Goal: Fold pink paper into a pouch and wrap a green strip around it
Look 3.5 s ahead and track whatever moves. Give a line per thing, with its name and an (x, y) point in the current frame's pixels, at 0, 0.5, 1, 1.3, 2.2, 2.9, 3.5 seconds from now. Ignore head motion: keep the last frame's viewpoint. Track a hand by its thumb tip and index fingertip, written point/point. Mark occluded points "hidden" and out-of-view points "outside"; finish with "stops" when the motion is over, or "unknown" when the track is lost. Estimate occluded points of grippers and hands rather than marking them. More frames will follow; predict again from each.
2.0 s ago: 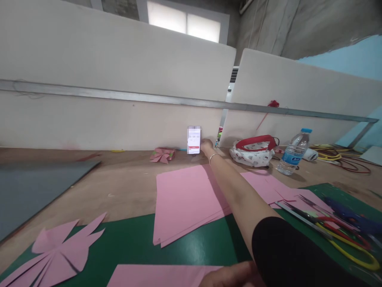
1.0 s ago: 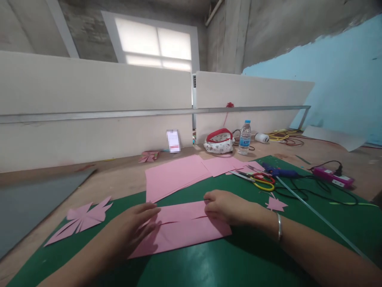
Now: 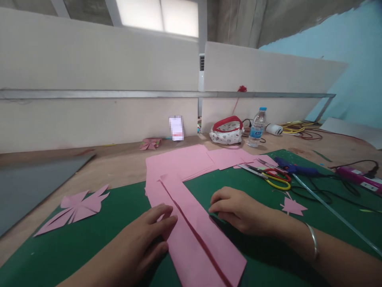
folded pink paper sheet: (192, 231) (192, 245) (192, 236) (192, 240) (196, 216) (199, 218) (197, 222)
left hand: (169, 240)/(180, 222) (169, 278)/(174, 234) (153, 260)/(173, 250) outside/(179, 246) (160, 255)/(166, 262) (158, 265)/(162, 229) (160, 267)/(164, 232)
right hand: (219, 215)/(209, 219) (206, 238)/(193, 235) (218, 232)/(193, 236) (215, 235)/(194, 234) (206, 232)/(206, 244) (202, 237)/(195, 213) (202, 242)/(193, 212)

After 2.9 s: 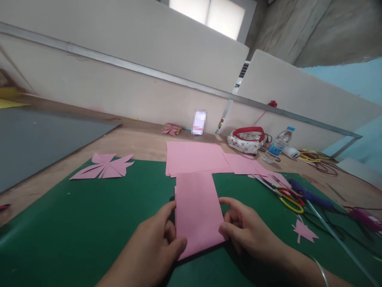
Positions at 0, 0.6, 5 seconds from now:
folded pink paper sheet: (199, 214) (199, 215) (223, 198)
left hand: (181, 239)/(182, 210) (184, 242)/(186, 213) (163, 181)/(159, 194)
right hand: (222, 228)/(214, 205) (221, 233)/(212, 204) (251, 205)/(263, 216)

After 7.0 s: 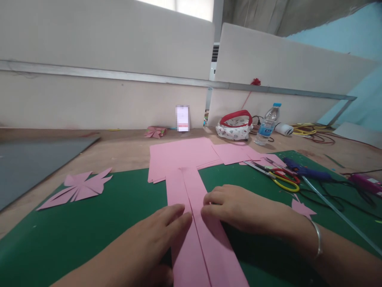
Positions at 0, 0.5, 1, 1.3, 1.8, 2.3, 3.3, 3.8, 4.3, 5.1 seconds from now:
folded pink paper sheet: (195, 222) (194, 224) (194, 228) (198, 221) (200, 224) (203, 228) (195, 225) (182, 228) (171, 197) (180, 196)
left hand: (149, 269)/(188, 219) (168, 239)/(184, 235) (173, 232)/(180, 233) (182, 225)/(188, 230) (177, 220)/(174, 234) (184, 220)/(186, 229) unknown
right hand: (212, 214)/(207, 218) (202, 215)/(202, 220) (193, 223)/(195, 228) (209, 213)/(208, 223) (207, 205)/(207, 215) (224, 204)/(217, 215) (224, 211)/(219, 221) (222, 213)/(217, 222) (214, 197)/(226, 206) (206, 236)/(203, 235)

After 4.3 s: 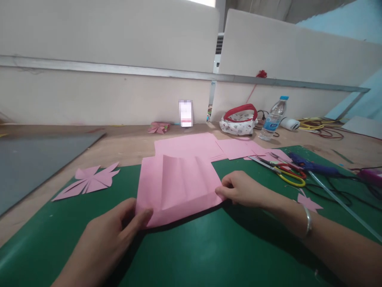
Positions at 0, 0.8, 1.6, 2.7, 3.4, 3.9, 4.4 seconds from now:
folded pink paper sheet: (178, 190) (186, 190) (183, 194) (184, 188) (195, 177) (194, 161) (186, 182)
left hand: (151, 205)/(137, 227) (190, 274)/(197, 214) (162, 185)/(159, 169) (198, 220)/(202, 189) (180, 190)/(190, 183) (173, 176)/(180, 168) (174, 188)/(175, 182)
right hand: (220, 191)/(231, 199) (213, 227)/(209, 226) (225, 217)/(219, 222) (223, 203)/(224, 211) (219, 184)/(218, 190) (208, 202)/(207, 201) (207, 195)/(207, 175)

